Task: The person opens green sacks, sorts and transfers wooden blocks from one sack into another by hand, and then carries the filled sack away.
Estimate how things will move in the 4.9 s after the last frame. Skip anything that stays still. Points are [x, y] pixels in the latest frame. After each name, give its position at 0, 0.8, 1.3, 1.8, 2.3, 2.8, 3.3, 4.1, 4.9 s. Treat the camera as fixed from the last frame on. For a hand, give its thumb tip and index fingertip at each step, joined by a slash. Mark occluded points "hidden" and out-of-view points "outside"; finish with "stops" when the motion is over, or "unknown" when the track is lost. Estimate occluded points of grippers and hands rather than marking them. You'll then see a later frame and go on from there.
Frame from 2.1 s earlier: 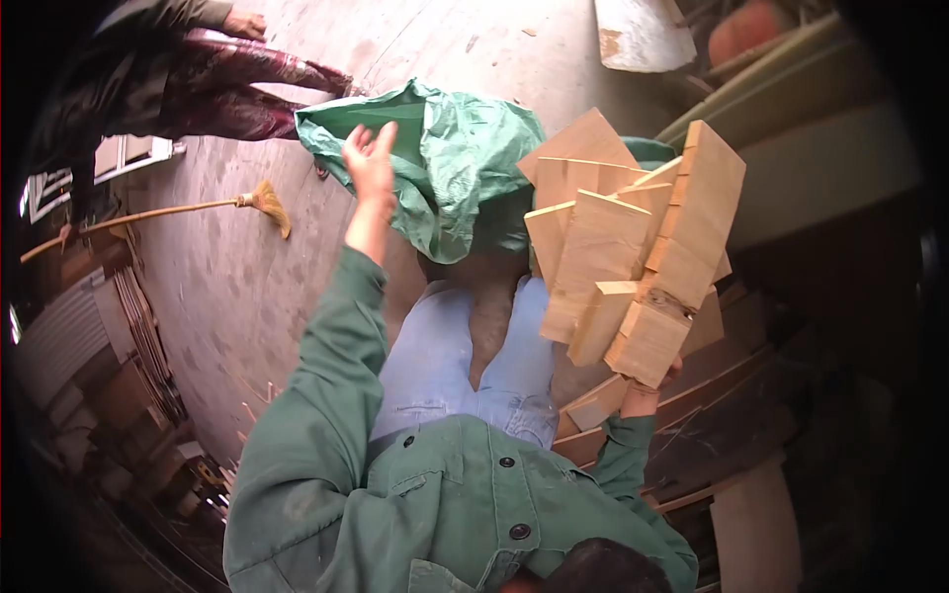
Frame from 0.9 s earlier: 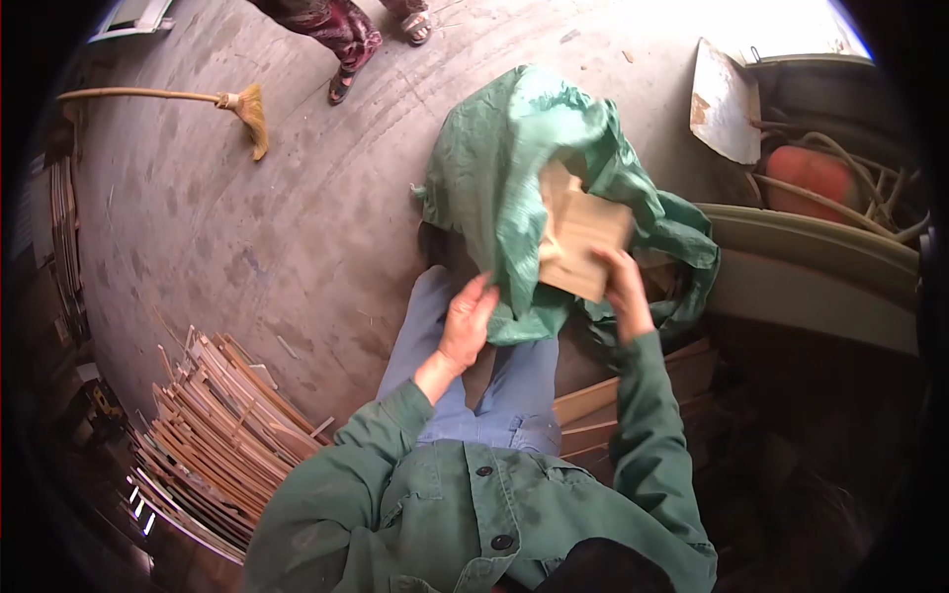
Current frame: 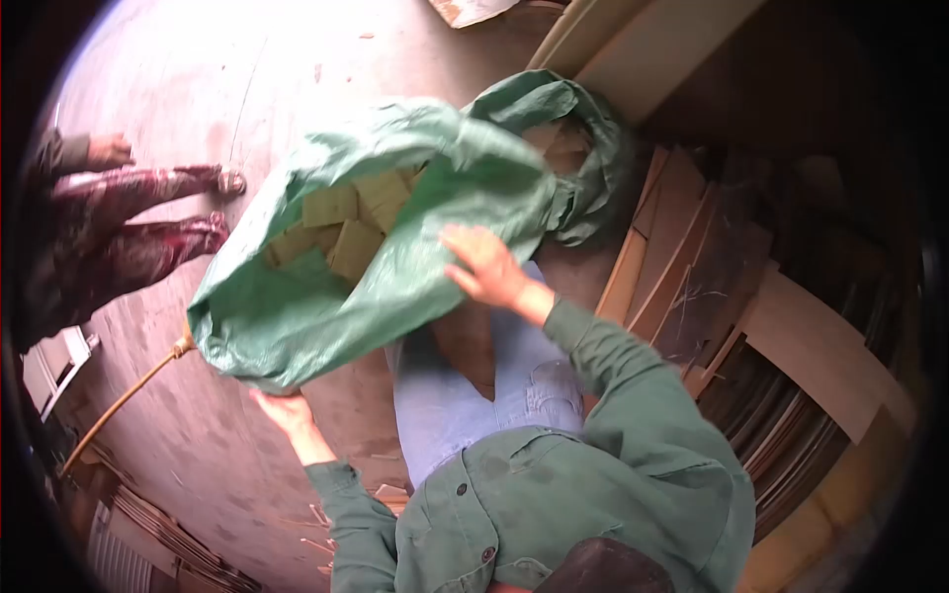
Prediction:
green woven sack: [363, 237] [461, 147] [461, 147] [461, 147] [461, 147] [461, 147] [461, 147] [461, 147] [369, 223]
stack of wooden offcuts: hidden [551, 143] [551, 143] [560, 148] [594, 166] [567, 156] [558, 167] [637, 229] [517, 218]
left hand: [253, 393]/[261, 372] [582, 156]/[586, 156] [527, 76]/[528, 70] [554, 122]/[546, 114] [536, 132]/[535, 133] [532, 131]/[539, 136] [529, 128]/[532, 131] [609, 217]/[594, 206] [353, 166]/[348, 153]
right hand: [458, 271]/[451, 239] [582, 157]/[577, 153] [607, 131]/[614, 122] [617, 158]/[620, 152] [626, 150]/[618, 149] [592, 145]/[583, 145] [584, 160]/[572, 160] [681, 282]/[662, 267] [588, 243]/[563, 227]

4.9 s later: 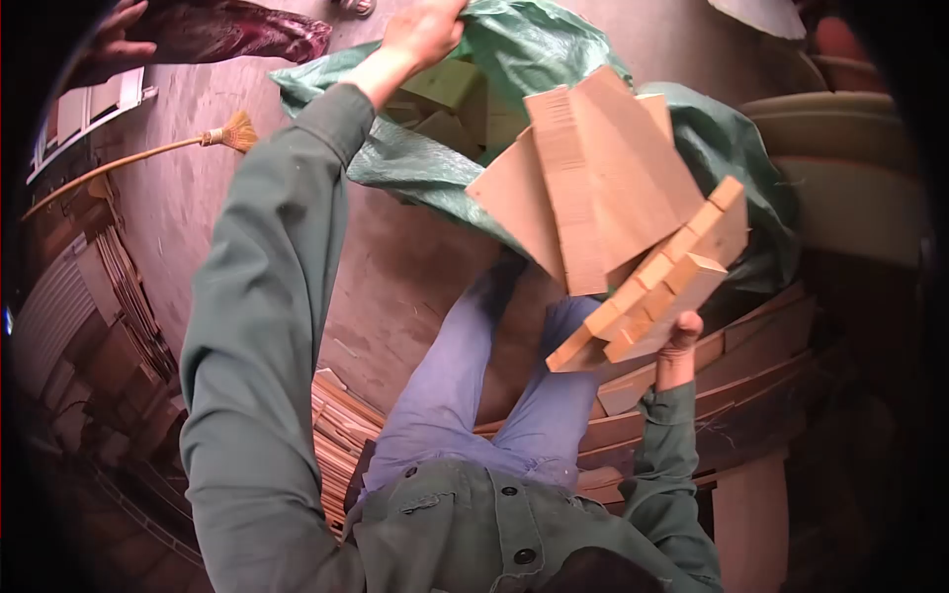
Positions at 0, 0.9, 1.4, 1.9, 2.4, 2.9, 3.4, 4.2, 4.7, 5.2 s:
green woven sack: [452, 111] [440, 155] [500, 58] stops
green woven sack: [727, 178] [727, 178] [727, 178] [693, 208] [687, 216] [659, 212] stops
stack of wooden offcuts: [623, 222] [465, 98] hidden hidden hidden hidden hidden hidden hidden hidden
bunch of wooden boards: hidden hidden hidden hidden [740, 215] [705, 221] [704, 222] [718, 199] [785, 212] [735, 221]
small wooden block: hidden hidden hidden hidden hidden [705, 154] [698, 161] [682, 159] hidden hidden
left hand: [456, 20]/[461, 3] outside [603, 32]/outside [714, 204]/[710, 199] [721, 194]/[721, 190] [698, 159]/[692, 141] [688, 164]/[686, 148] [679, 164]/[665, 157] [724, 221]/[725, 207] [448, 188]/[368, 206]
right hand: [679, 320]/[664, 276] [495, 156]/[544, 146] [705, 269]/[694, 261] [746, 210]/[743, 207] [740, 232]/[749, 224] [693, 246]/[708, 223] [694, 252]/[709, 232] [711, 233]/[726, 216] [782, 294]/[792, 246] [806, 293]/[802, 205]

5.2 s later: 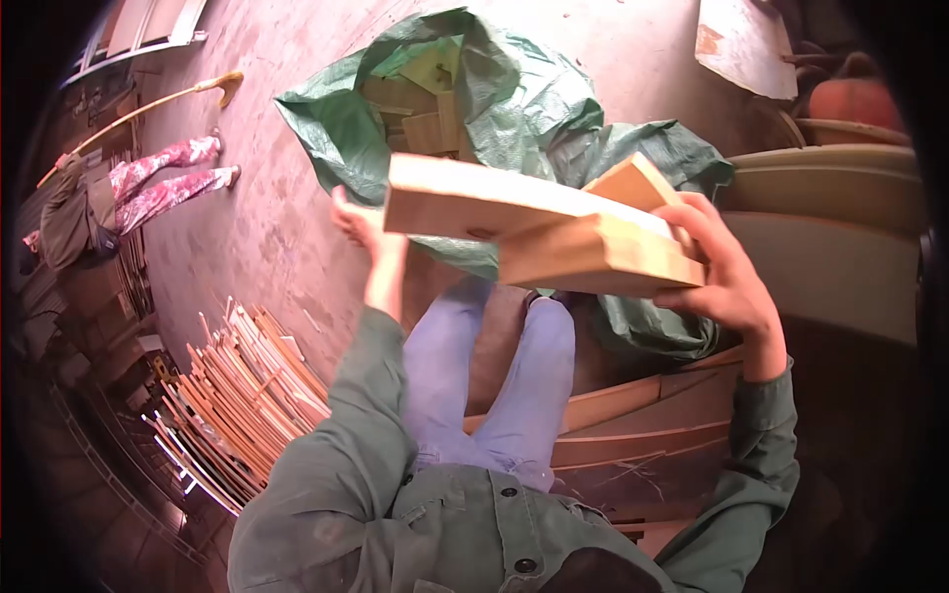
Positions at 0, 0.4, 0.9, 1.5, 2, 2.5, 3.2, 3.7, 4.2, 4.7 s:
green woven sack: [445, 119] [413, 146] [434, 183] [560, 149] stops
green woven sack: [660, 185] [660, 185] [660, 185] [656, 256] [653, 255] [674, 270] stops
bunch of wooden boards: [549, 222] [413, 192] [427, 92] hidden hidden hidden hidden hidden hidden hidden
stack of small wooden blocks: hidden hidden hidden [667, 238] [667, 238] [667, 238] [661, 245] [673, 264] [648, 267] [616, 246]
small wooden block: hidden hidden hidden hidden hidden [695, 300] [673, 314] [670, 324] [677, 287] [630, 253]
left hand: [409, 192]/[350, 193] [352, 218]/[353, 210] [314, 223]/[314, 214] [656, 243]/[664, 229] [640, 261]/[639, 261] [686, 222]/[691, 216] [671, 250]/[669, 231] [688, 268]/[686, 254] [663, 251]/[660, 258] [628, 254]/[620, 243]
right hand: [658, 303]/[654, 225] [433, 175]/[447, 179] [460, 180]/[453, 180] [623, 320]/[624, 313] [723, 276]/[728, 275] [694, 306]/[701, 300] [674, 322]/[682, 311] [670, 333]/[682, 325] [673, 289]/[665, 282] [633, 297]/[630, 301]

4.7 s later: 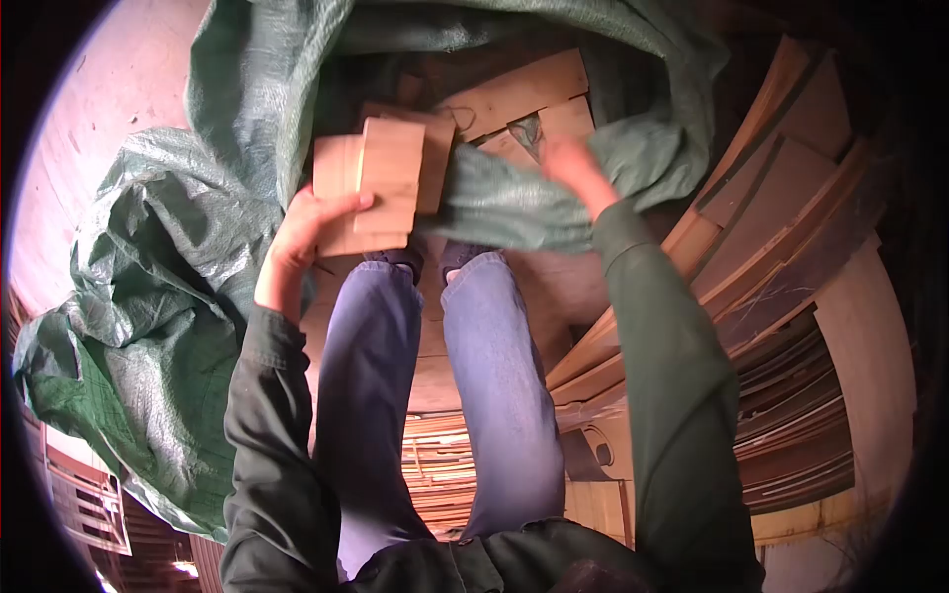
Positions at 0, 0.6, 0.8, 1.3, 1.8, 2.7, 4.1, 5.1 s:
green woven sack: [148, 326] [148, 326] [148, 326] [148, 326] [148, 326] [148, 326] [188, 395] outside
stack of small wooden blocks: [378, 178] [361, 236] [330, 212] [333, 233] [327, 250] [347, 347] [193, 407] hidden
small wooden block: [390, 175] [372, 241] [341, 209] [338, 235] [332, 254] hidden hidden hidden
handful of wooden pieces: [534, 136] [499, 157] [493, 169] [542, 140] [501, 163] [456, 168] [196, 369] hidden
left hand: [371, 203]/[366, 179] [353, 272]/[332, 208] [327, 243]/[313, 205] [325, 266]/[299, 221] [322, 290]/[292, 240] [318, 440]/[274, 371] [185, 450]/[180, 436] outside
right hand: [530, 153]/[537, 157] [502, 180]/[530, 146] [501, 190]/[515, 161] [541, 152]/[561, 125] [512, 188]/[515, 159] [502, 215]/[499, 181] [171, 361]/[147, 333] outside

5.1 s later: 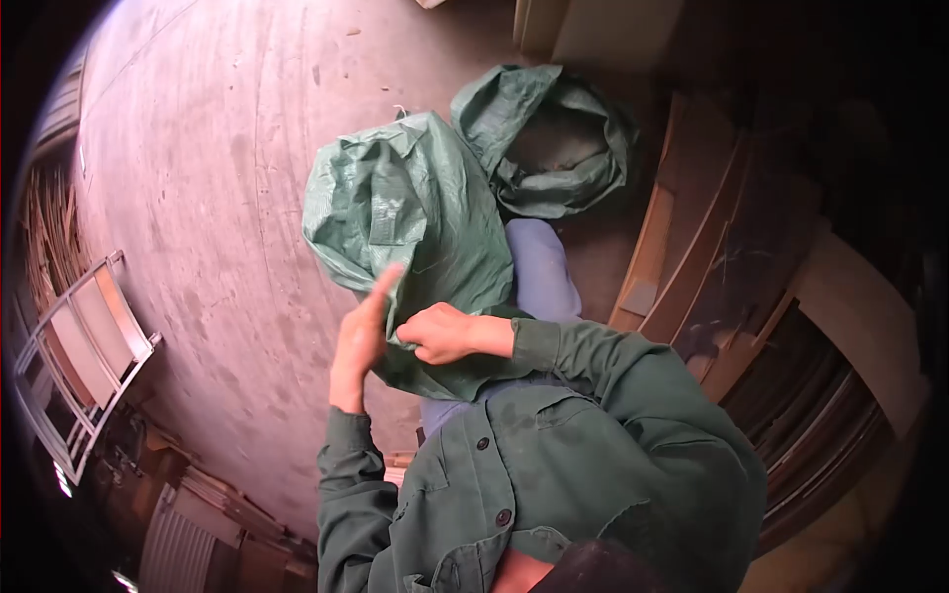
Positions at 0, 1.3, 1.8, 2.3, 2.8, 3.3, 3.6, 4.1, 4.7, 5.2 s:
green woven sack: [415, 245] [420, 222] [445, 218] [516, 228] [596, 151] [608, 150] stops
green woven sack: [546, 141] [546, 141] [582, 239] [628, 262] [659, 273] [748, 335] [665, 273] [697, 348] [521, 422] [457, 461]
left hand: [387, 324]/[386, 286] [376, 284]/[373, 274] [384, 275]/[385, 255] [479, 231]/[481, 218] [535, 108]/[533, 102] [640, 136]/[627, 102] [627, 231]/[619, 234] [721, 384]/[719, 378] outside outside
right hand: [420, 346]/[417, 337] [578, 186]/[590, 173] [601, 381]/[601, 378] [592, 386]/[590, 383] [638, 343]/[634, 342] [704, 347]/[696, 342] [589, 352]/[595, 352] [649, 422]/[636, 408] [590, 276]/[593, 254] [546, 355]/[548, 338]

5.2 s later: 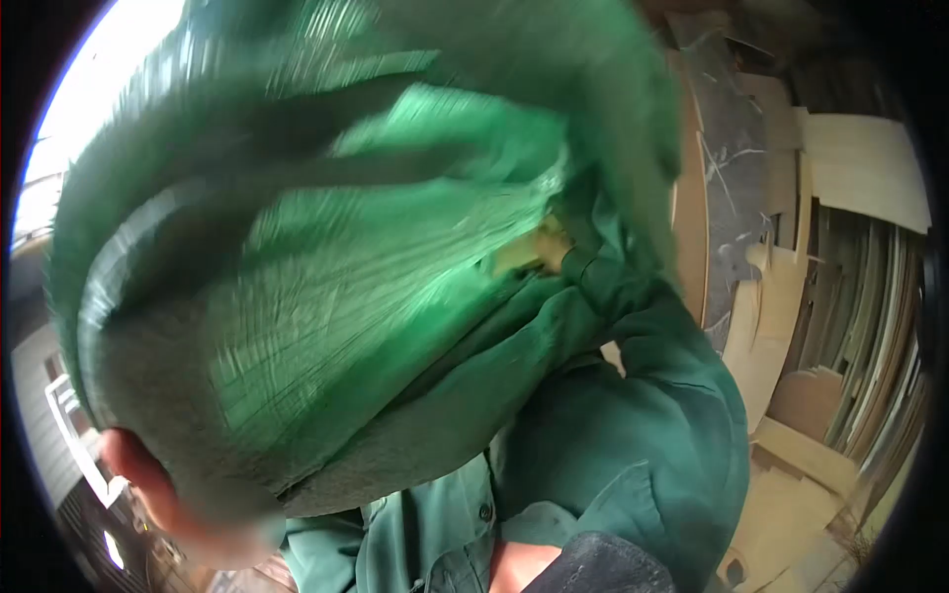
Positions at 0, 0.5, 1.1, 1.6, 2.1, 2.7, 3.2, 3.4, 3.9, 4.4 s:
green woven sack: outside outside outside outside outside [498, 45] [489, 20] [566, 82] [486, 131] [601, 116]
green woven sack: [371, 252] [346, 310] [343, 277] [365, 324] [320, 324] [254, 276] [335, 414] [379, 444] [430, 470] [396, 444]
few flat wooden pieces: [519, 252] [465, 294] [440, 277] [411, 256] [308, 307] [767, 240] outside outside hidden hidden
small wooden block: [580, 118] [580, 118] [580, 118] [580, 118] [580, 118] [580, 118] [580, 118] [580, 118] [652, 181] [687, 270]
left hand: [169, 529]/[103, 417] [174, 480]/[153, 432] [285, 357]/[290, 346] [325, 367]/[317, 364] [298, 279]/[281, 266] [136, 204]/[149, 228] [205, 434]/[221, 454] [282, 438]/[294, 428] [250, 364]/[264, 371] [356, 378]/[369, 386]
right hand: [535, 253]/[530, 233] [481, 256]/[475, 239] [420, 293]/[408, 284] [462, 227]/[446, 225] [371, 251]/[355, 210] [817, 237]/[805, 210] [681, 8]/[659, 40] [857, 117]/[822, 116] [672, 163]/[686, 143] [738, 234]/[721, 232]

